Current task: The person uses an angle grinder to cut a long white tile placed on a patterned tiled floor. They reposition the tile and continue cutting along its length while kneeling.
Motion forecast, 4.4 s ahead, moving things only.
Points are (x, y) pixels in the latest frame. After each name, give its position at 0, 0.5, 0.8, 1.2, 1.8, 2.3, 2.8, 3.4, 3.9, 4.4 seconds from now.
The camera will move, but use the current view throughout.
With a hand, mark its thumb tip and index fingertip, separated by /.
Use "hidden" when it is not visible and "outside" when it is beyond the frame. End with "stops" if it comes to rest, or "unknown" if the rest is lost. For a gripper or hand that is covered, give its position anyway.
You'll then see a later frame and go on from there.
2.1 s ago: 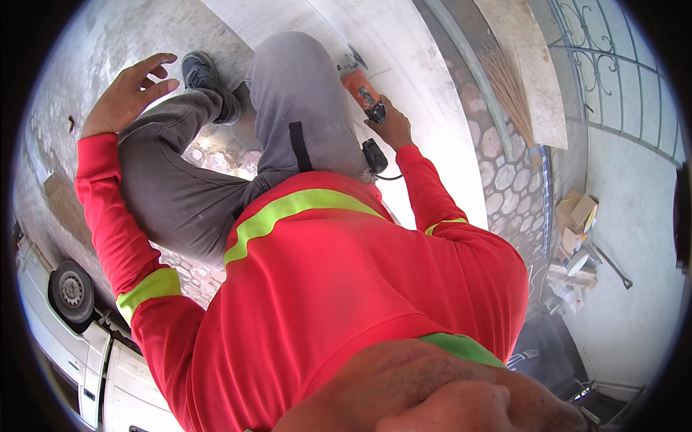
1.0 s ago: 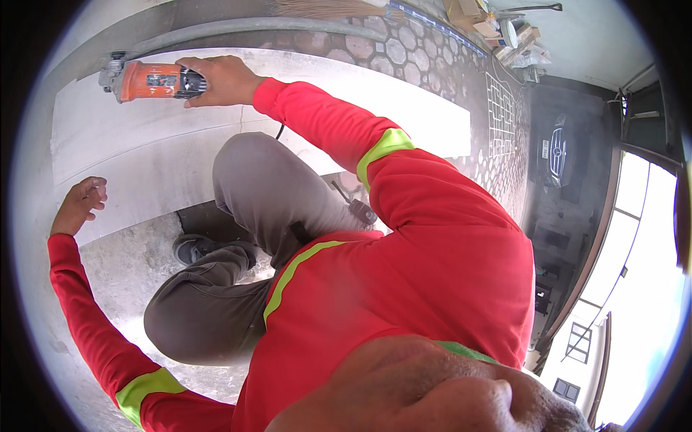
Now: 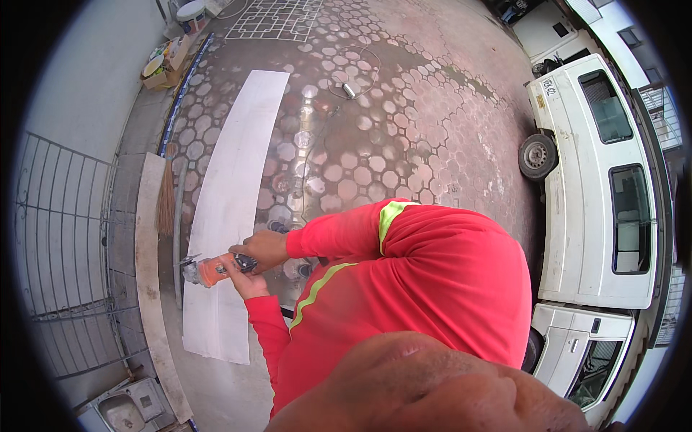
orange corded angle grinder: (217, 269) (346, 190) (424, 85) (482, 40) outside outside outside outside outside outside
left hand: (221, 261)/(230, 251) (350, 179)/(342, 175) (430, 74)/(411, 72) (488, 26)/(469, 19) outside outside outside outside outside outside
right hand: (256, 272)/(233, 250) (460, 163)/(454, 142) (498, 183)/(499, 187) (506, 128)/(503, 129) (492, 102)/(492, 105) (478, 50)/(479, 55) (455, 18)/(455, 22) outside (402, 9)/(396, 8) (450, 34)/(450, 35)

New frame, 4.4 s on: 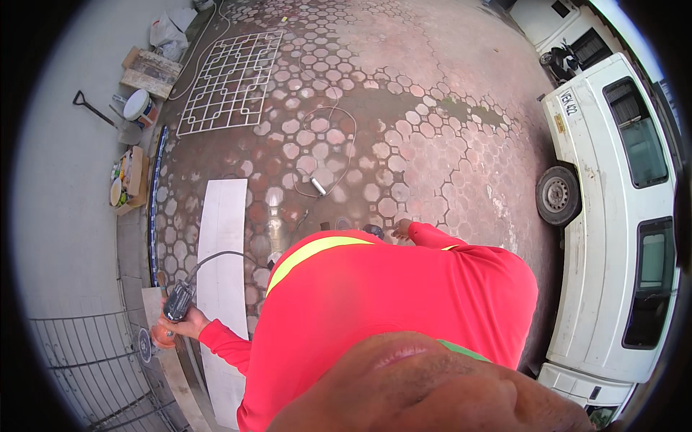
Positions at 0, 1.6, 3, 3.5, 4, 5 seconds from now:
orange corded angle grinder: (169, 323) (172, 371) (244, 355) (205, 362) (195, 348) (219, 361)
left hand: (158, 320)/(159, 303) (165, 370)/(163, 356) (237, 356)/(229, 342) (195, 361)/(191, 346) (187, 348)/(184, 333) (211, 362)/(205, 346)
right hand: (391, 239)/(392, 236) (334, 237)/(335, 231) (370, 169)/(368, 168) (350, 190)/(352, 188) (355, 199)/(355, 195) (357, 184)/(356, 183)

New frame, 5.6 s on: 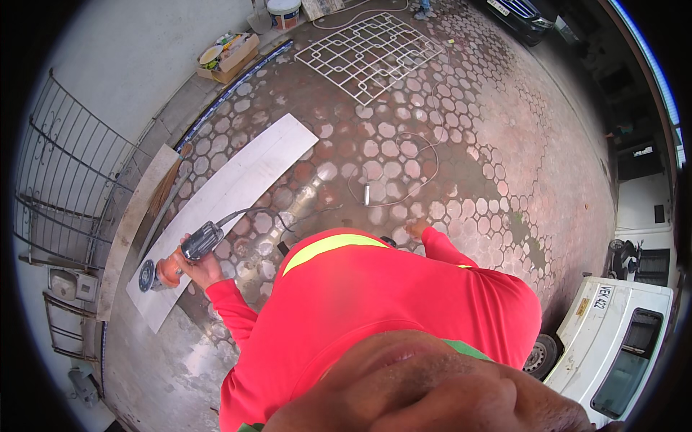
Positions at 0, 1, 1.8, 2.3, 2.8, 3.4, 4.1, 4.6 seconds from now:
orange corded angle grinder: (181, 260) (174, 257) (179, 266) (172, 278) (185, 247) (178, 252) (170, 248) (191, 230)
left hand: (174, 256)/(181, 239) (168, 253)/(175, 237) (173, 261)/(181, 245) (168, 274)/(173, 257) (180, 239)/(188, 221) (175, 245)/(181, 227) (165, 243)/(172, 225) (183, 225)/(191, 207)
right hand: (403, 226)/(408, 229) (399, 229)/(401, 225) (276, 150)/(277, 116) (355, 216)/(355, 202) (409, 231)/(410, 230) (407, 236)/(411, 236) (398, 225)/(402, 221) (413, 224)/(415, 224)

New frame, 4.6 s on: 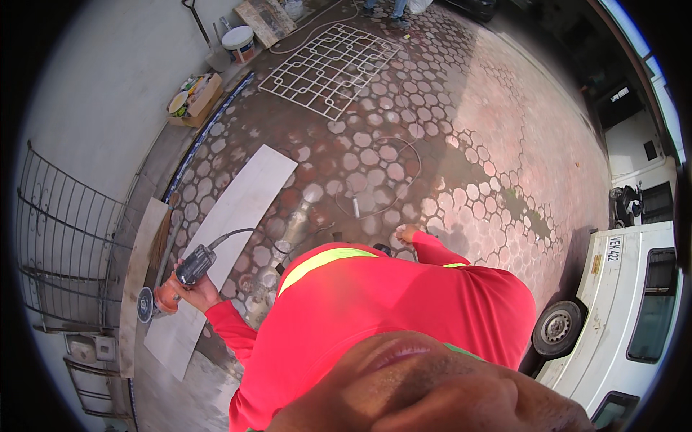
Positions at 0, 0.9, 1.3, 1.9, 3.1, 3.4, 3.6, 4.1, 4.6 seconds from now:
orange corded angle grinder: (177, 286) (229, 255) (245, 251) (118, 280) (129, 257) (133, 323) (134, 340) (128, 330) (130, 326)
left hand: (170, 283)/(173, 266) (222, 253)/(221, 234) (245, 258)/(226, 229) (112, 285)/(113, 267) (128, 255)/(134, 252) (132, 323)/(134, 321) (132, 341)/(133, 339) (144, 347)/(149, 346) (128, 327)/(131, 325)
right hand: (393, 235)/(395, 234) (399, 222)/(398, 214) (332, 232)/(323, 230) (292, 45)/(298, 42) (135, 252)/(131, 246) (136, 326)/(132, 317) (136, 343)/(132, 335) (131, 330)/(126, 325) (132, 328)/(130, 321)

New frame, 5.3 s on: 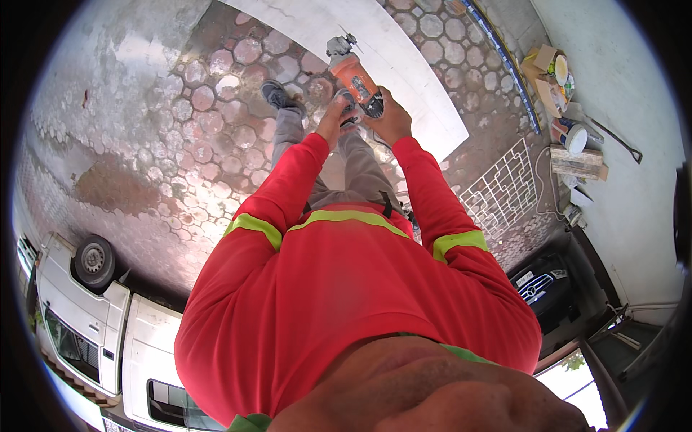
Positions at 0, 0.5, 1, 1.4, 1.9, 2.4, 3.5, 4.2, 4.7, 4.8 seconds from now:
orange corded angle grinder: (355, 78) (350, 32) (286, 11) (288, 9) stops
left hand: (346, 107)/(349, 106) (322, 135)/(321, 134) (264, 72)/(261, 68) (273, 82)/(268, 78) (271, 80)/(267, 76) (271, 80)/(267, 77) (272, 77)/(268, 74) stops
right hand: (366, 118)/(382, 89) (357, 56)/(365, 35) (292, 22)/(295, 10) (293, 19)/(296, 8) stops

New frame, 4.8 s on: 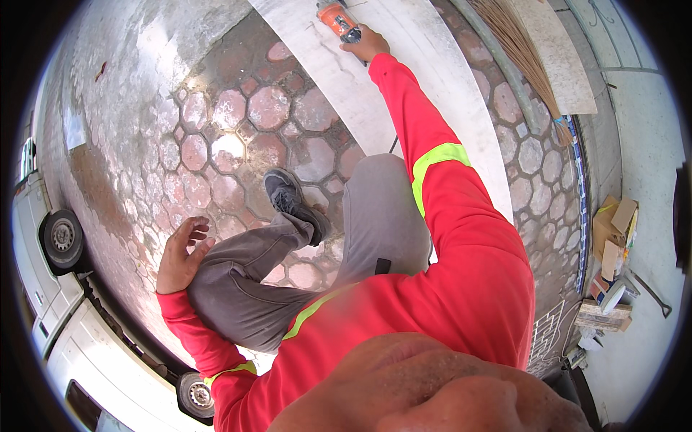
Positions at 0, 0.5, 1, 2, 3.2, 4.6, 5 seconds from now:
orange corded angle grinder: (338, 21) (343, 26) (342, 26) (349, 39) (355, 48) (374, 67) (375, 68)
left hand: (211, 242)/(205, 222) (211, 246)/(204, 225) (210, 249)/(204, 228) (212, 258)/(204, 237) (206, 263)/(198, 241) (222, 275)/(213, 255) (228, 278)/(219, 256)
right hand: (341, 48)/(358, 29) (345, 55)/(362, 35) (344, 56)/(361, 37) (350, 68)/(368, 46) (358, 80)/(376, 54) (377, 100)/(395, 72) (378, 101)/(396, 73)

